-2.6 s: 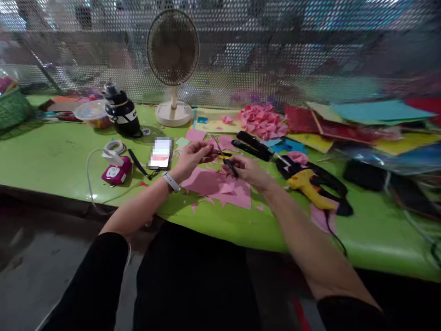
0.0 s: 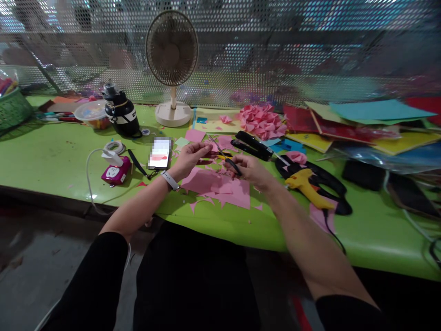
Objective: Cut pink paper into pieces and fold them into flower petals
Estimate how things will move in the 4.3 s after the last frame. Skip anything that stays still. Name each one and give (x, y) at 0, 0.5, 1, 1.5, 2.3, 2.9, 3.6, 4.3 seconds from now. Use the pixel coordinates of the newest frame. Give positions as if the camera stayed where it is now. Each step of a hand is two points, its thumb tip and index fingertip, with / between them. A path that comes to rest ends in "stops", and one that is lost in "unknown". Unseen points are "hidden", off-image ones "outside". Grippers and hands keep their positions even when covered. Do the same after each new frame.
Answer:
black-handled scissors: (228, 161) (230, 161) (229, 160) (223, 167) (225, 172) stops
small pink paper petal piece: (212, 147) (213, 148) (208, 145) (213, 144) (218, 147) (226, 160) (228, 156) (225, 164)
left hand: (213, 147)/(213, 149) (214, 148)/(213, 149) (207, 143)/(207, 148) (207, 144)/(212, 140) (214, 149)/(220, 142) (229, 172)/(233, 150) (221, 158)/(223, 154) (219, 167)/(215, 161)
right hand: (221, 167)/(228, 169) (222, 167)/(229, 169) (221, 166)/(229, 168) (224, 172)/(227, 169) (223, 171)/(227, 170) (224, 161)/(227, 165) (230, 156)/(233, 164) (227, 167)/(233, 173)

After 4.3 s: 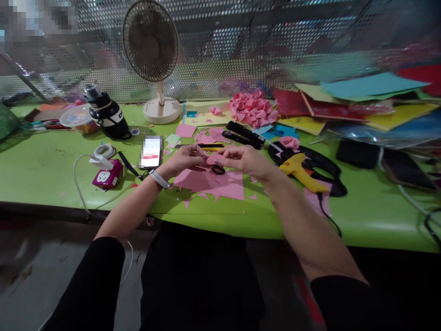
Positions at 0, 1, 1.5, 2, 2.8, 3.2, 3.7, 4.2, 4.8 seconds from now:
small pink paper petal piece: (214, 159) (213, 155) (214, 153) (215, 153) (214, 155) (214, 156) (203, 156) (201, 149) (202, 160)
black stapler: (244, 134) (244, 134) (244, 134) (244, 134) (244, 134) (244, 134) (244, 134) (240, 131) (227, 186)
left hand: (208, 163)/(204, 157) (210, 153)/(211, 154) (212, 155)/(210, 154) (212, 155)/(213, 153) (212, 156)/(211, 158) (212, 156)/(209, 159) (206, 154)/(203, 157) (202, 150)/(197, 153) (199, 160)/(196, 162)
right hand: (215, 162)/(223, 167) (214, 156)/(224, 162) (217, 153)/(222, 146) (216, 154)/(221, 148) (215, 154)/(218, 150) (214, 154)/(218, 148) (233, 137)/(237, 135) (239, 135)/(238, 127) (230, 186)/(223, 178)

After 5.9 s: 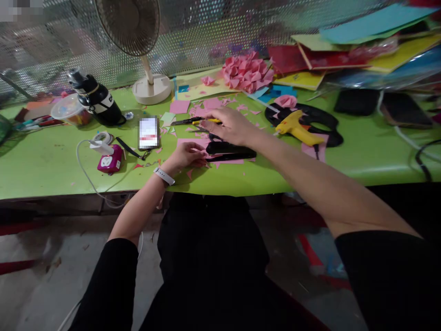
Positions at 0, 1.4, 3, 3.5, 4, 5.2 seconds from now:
small pink paper petal piece: (205, 154) (202, 156) (195, 162) (195, 162) (195, 162) (201, 149)
black stapler: (229, 151) (223, 155) (219, 158) (216, 158) (218, 152) (215, 146)
left hand: (207, 154)/(205, 152) (206, 155)/(205, 152) (236, 133)/(230, 139) (228, 131)/(224, 140) (218, 121)/(225, 118) (194, 136)/(195, 141)
right hand: (200, 124)/(198, 123) (190, 138)/(187, 133) unknown

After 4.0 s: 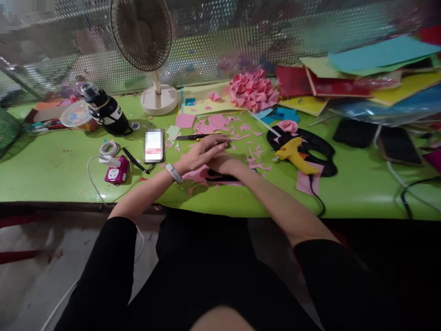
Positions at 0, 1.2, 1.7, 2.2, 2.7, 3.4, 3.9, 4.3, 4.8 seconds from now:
small pink paper petal piece: (197, 174) (204, 166) (205, 159) (208, 155) (211, 155) (208, 155) stops
black stapler: (220, 176) (218, 169) (243, 118) (250, 126) stops
left hand: (223, 150)/(229, 146) (200, 160)/(200, 162) (199, 152)/(201, 151) (203, 151)/(204, 148) stops

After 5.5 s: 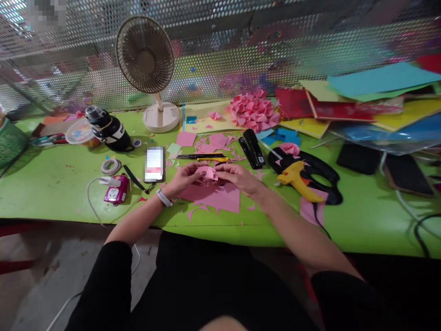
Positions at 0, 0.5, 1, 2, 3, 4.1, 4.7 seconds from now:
right hand: (214, 175)/(210, 173) (214, 175)/(209, 173) (213, 175)/(210, 174) (214, 175)/(211, 173) (211, 181)/(205, 174) (212, 177)/(210, 162) (214, 176)/(210, 165)

